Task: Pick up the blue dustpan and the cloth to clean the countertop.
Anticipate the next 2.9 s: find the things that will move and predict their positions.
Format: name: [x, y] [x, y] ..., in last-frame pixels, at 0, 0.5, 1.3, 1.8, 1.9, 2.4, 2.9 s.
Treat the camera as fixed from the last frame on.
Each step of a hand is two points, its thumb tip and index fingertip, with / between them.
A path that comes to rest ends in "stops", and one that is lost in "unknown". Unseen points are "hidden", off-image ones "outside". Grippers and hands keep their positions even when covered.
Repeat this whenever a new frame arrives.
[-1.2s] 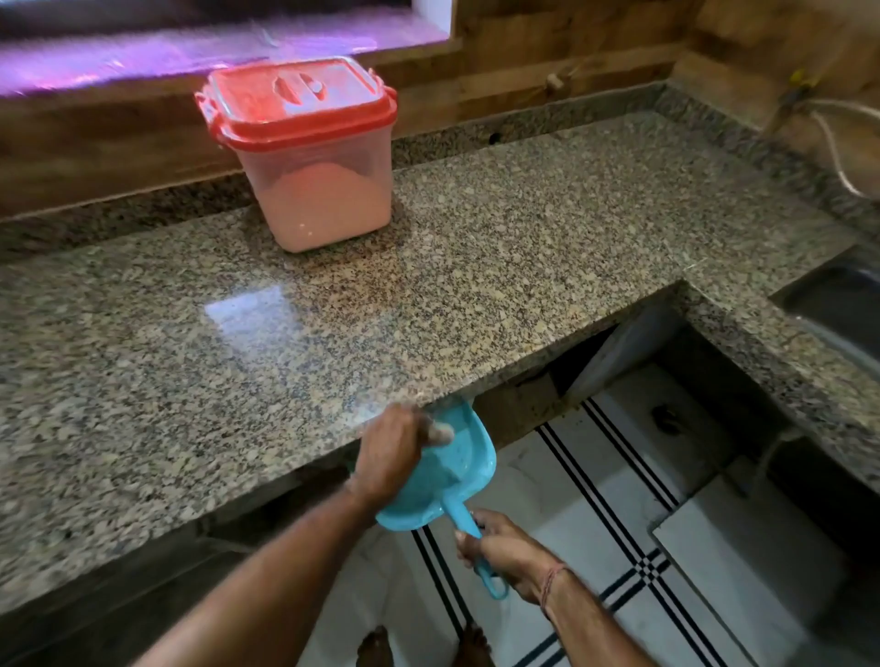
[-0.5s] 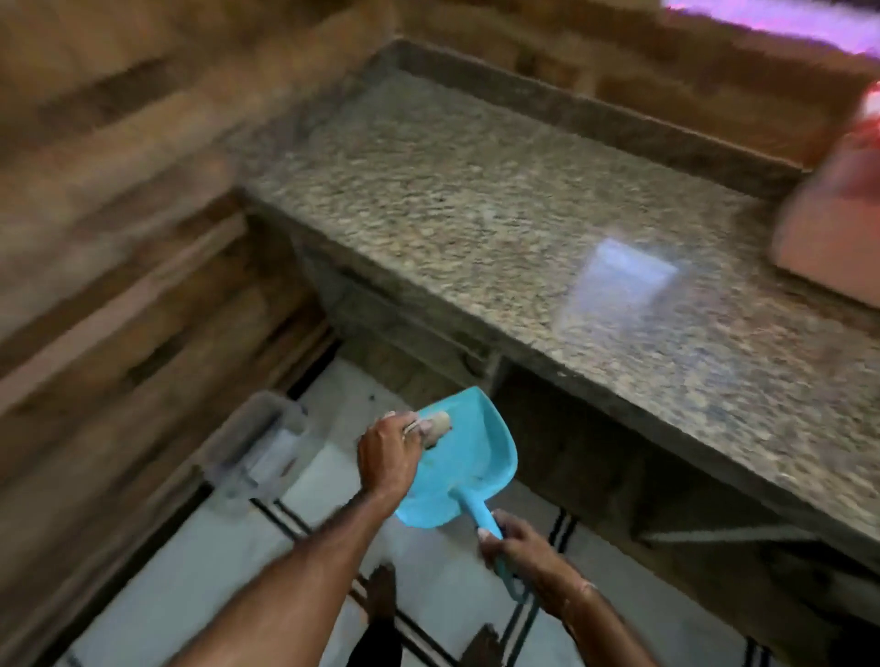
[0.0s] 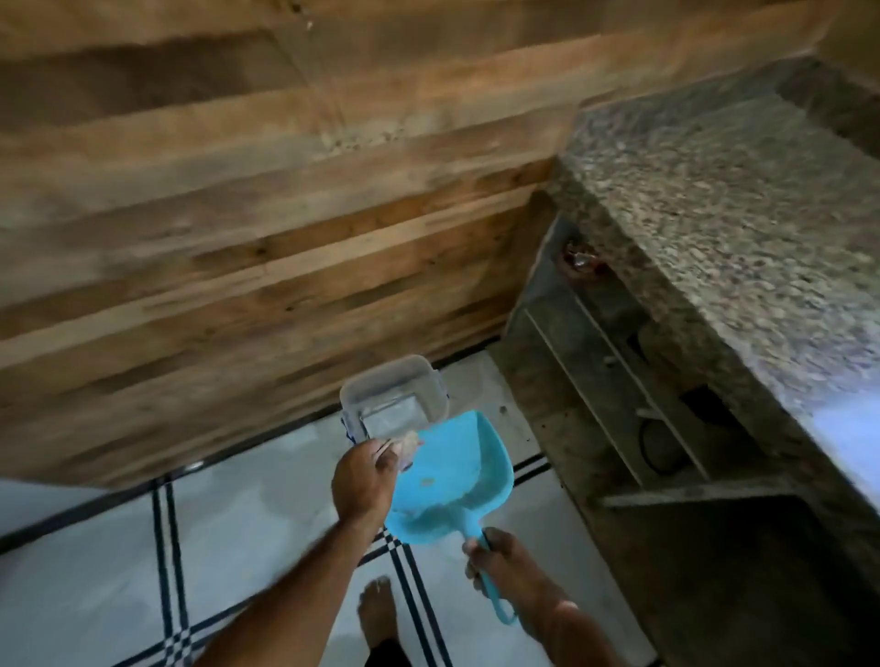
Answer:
blue dustpan: [451, 481] [401, 402] [393, 394] [381, 385] [381, 385] [381, 385] hidden
grey striped cloth: [399, 448] [369, 394] [365, 389] [392, 398] [400, 389] [565, 348] [788, 307]
left hand: [395, 447]/[393, 455] [363, 392]/[363, 397] [357, 383]/[359, 385] [391, 373]/[402, 382] [394, 352]/[415, 366] [557, 257]/[592, 334] [792, 254]/[757, 268]
right hand: [468, 546]/[469, 559] [403, 420]/[403, 417] [401, 428]/[408, 427] [402, 380]/[394, 363] [412, 368]/[404, 355] [596, 286]/[580, 330] [852, 288]/[875, 291]

